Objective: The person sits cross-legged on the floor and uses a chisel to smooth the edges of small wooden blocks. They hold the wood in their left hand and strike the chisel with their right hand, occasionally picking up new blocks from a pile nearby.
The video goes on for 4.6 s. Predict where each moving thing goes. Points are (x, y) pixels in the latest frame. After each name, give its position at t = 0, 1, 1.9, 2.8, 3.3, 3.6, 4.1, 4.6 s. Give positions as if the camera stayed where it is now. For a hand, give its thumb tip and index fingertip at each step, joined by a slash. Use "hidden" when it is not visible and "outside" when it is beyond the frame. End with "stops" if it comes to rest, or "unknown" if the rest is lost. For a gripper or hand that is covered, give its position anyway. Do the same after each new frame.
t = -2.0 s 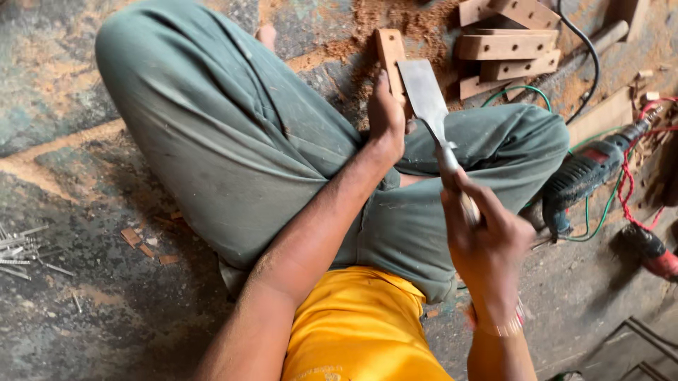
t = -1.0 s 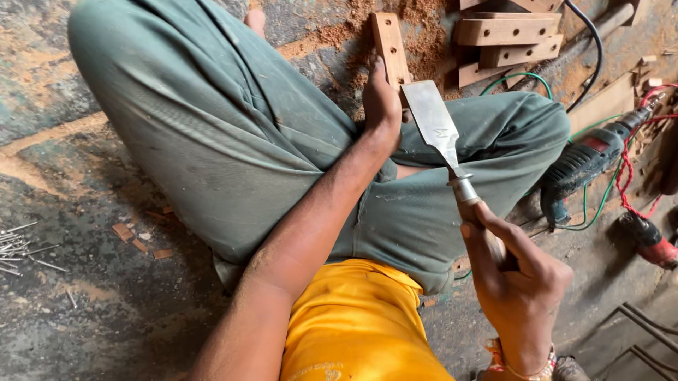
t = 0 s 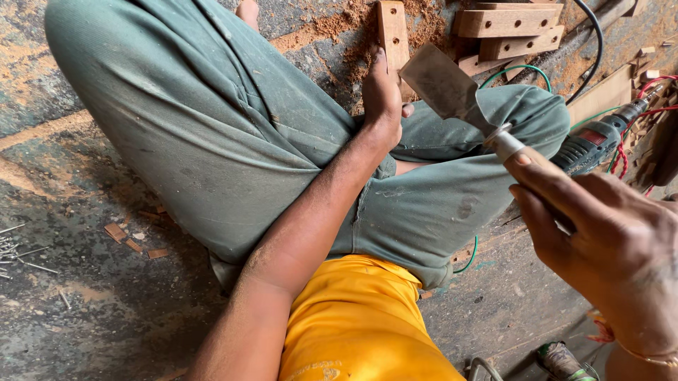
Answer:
wide chisel with wooden handle: (496, 135) (453, 157) (454, 163) (439, 101) (498, 95) (526, 95) (535, 101) (540, 98)
small drilled wooden block: (394, 42) (393, 45) (392, 45) (388, 45) (413, 40) (448, 39) outside outside
left hand: (376, 48)/(401, 57) (378, 56)/(406, 65) (376, 50)/(405, 60) (374, 53)/(399, 61) (394, 35)/(411, 59) (422, 55)/(404, 66) outside outside
right hand: (522, 199)/(522, 164) (467, 215)/(480, 201) (462, 209)/(477, 195) (442, 137)/(451, 133) (498, 148)/(505, 131) (507, 150)/(509, 128) stops

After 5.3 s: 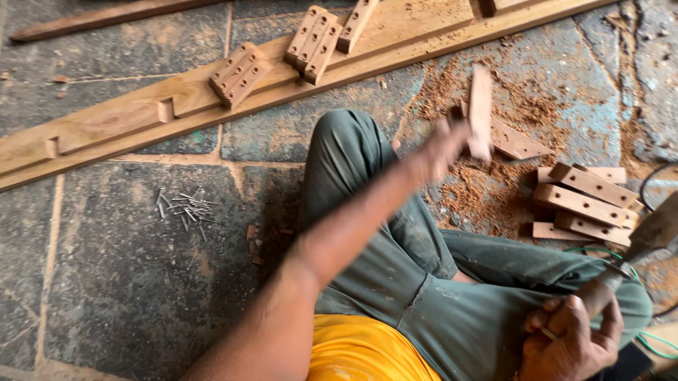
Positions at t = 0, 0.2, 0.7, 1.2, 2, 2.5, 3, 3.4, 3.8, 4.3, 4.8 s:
wide chisel with wooden handle: (622, 269) (602, 269) (517, 258) (491, 244) (497, 253) (496, 228) (514, 244) (520, 250) (512, 259) (504, 265) (485, 233)
small drilled wooden block: (480, 112) (487, 201) (473, 197) (477, 192) (477, 196) (477, 194) (497, 197) (529, 185) (502, 194) (475, 206) (472, 192)
left hand: (480, 131)/(484, 135) (494, 214)/(497, 217) (455, 188)/(487, 211) (456, 188)/(482, 204) (456, 188)/(467, 197) (457, 181)/(458, 189) (481, 191)/(489, 199) (491, 190)/(498, 176) (484, 231)/(468, 217) (468, 226)/(473, 230) (458, 188)/(479, 213)
right hand: (576, 301)/(599, 290) (561, 308)/(591, 292) (504, 306)/(531, 286) (490, 262)/(499, 255) (496, 286)/(506, 274) (495, 260)/(503, 254) (514, 276)/(529, 270) (530, 297)/(530, 282) (514, 298)/(518, 288) (501, 302)/(514, 292) (480, 263)/(487, 256)

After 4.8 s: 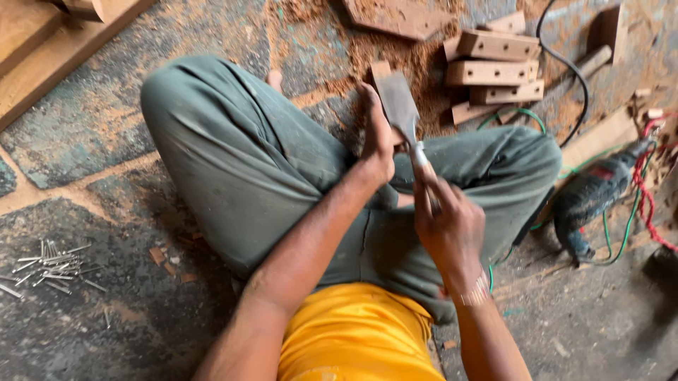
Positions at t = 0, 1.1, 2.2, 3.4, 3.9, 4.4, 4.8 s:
wide chisel with wooden handle: (415, 148) (426, 146) (456, 138) (434, 159) (426, 162) (432, 176) (425, 146)
left hand: (367, 92)/(394, 107) (363, 88)/(392, 92) (376, 99)/(395, 106) (366, 86)/(390, 84) (370, 101)/(364, 98) stops
right hand: (420, 183)/(424, 172) (430, 173)/(436, 171) (462, 169)/(473, 158) (437, 200)/(445, 181) (431, 198)/(437, 186) (436, 205)/(443, 194) (430, 188)/(437, 179)

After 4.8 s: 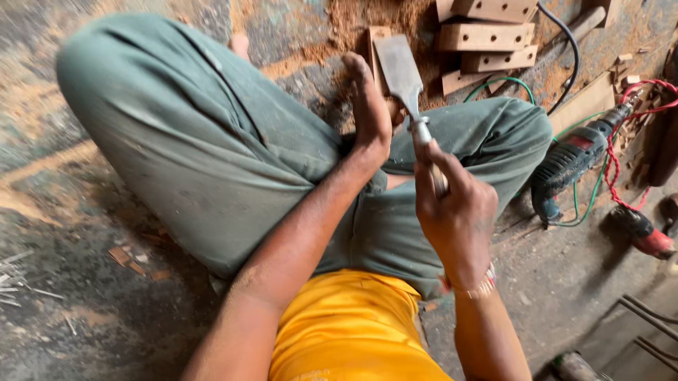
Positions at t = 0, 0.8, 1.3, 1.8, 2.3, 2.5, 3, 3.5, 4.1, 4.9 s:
wide chisel with wooden handle: (417, 123) (418, 109) (431, 171) (442, 192) (423, 177) (425, 170) (429, 179) (423, 137) (443, 123) (415, 133)
small drilled wooden block: (381, 66) (380, 67) (381, 67) (376, 67) (376, 62) (376, 65) (375, 64) (376, 67) (373, 50) (373, 84)
left hand: (357, 70)/(348, 60) (356, 66)/(346, 60) (350, 57)/(338, 48) (345, 61)/(333, 54) (343, 58)/(334, 53) (346, 64)/(336, 58) (344, 60)/(335, 51) (347, 60)/(334, 54) (358, 53)/(375, 52) (344, 57)/(360, 72)
right hand: (423, 170)/(430, 159) (426, 150)/(431, 145) (433, 200)/(444, 183) (452, 246)/(463, 229) (430, 224)/(436, 208) (432, 219)/(440, 199) (436, 226)/(447, 209) (427, 184)/(435, 171) (449, 165)/(464, 150) (428, 171)/(431, 156)

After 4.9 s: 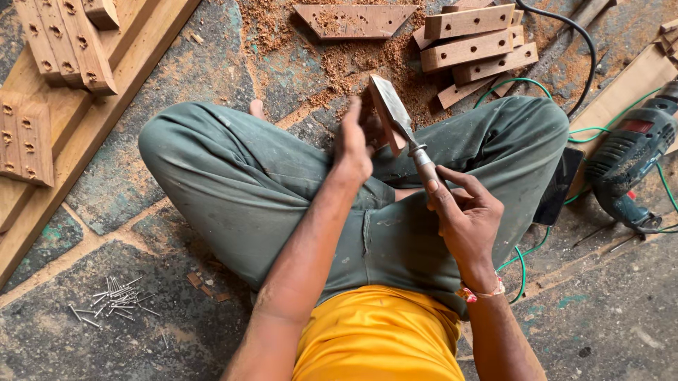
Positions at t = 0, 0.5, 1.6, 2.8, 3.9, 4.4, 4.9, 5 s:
wide chisel with wooden handle: (416, 149) (433, 166) (434, 194) (413, 156) (394, 140) (391, 120) (467, 140) (475, 136)
small drilled wooden block: (386, 116) (369, 108) (375, 106) (378, 107) (378, 106) (379, 110) (362, 77) (361, 80)
left hand: (352, 100)/(374, 109) (351, 96)/(384, 97) (359, 103)/(372, 99) (361, 104)/(379, 97) (363, 104)/(374, 97) (346, 98)/(370, 92) (379, 90)/(359, 81) (374, 93)/(351, 75)
right hand: (435, 183)/(439, 169) (451, 206)/(460, 189) (456, 236)/(462, 217) (429, 186)/(436, 176) (405, 167)/(414, 158) (400, 145)/(411, 142) (483, 180)/(490, 170) (488, 182)/(494, 170)

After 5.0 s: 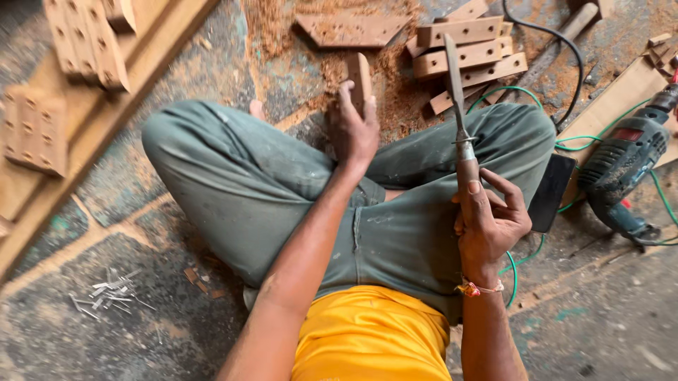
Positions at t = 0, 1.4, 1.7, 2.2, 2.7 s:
wide chisel with wooden handle: (464, 140) (510, 134) (503, 138) (409, 183) (415, 183)
small drilled wooden block: (359, 87) outside stops
small drilled wooden block: (120, 13) outside (300, 6) (361, 100) (377, 100)
left hand: (371, 100)/(350, 82) outside (289, 22)/(307, 19) (345, 106)/(370, 100) (372, 117)/(398, 116)
right hand: (477, 184)/(484, 173) (487, 186)/(498, 163) (479, 189)/(498, 158) (423, 222)/(431, 196) (436, 224)/(437, 205)

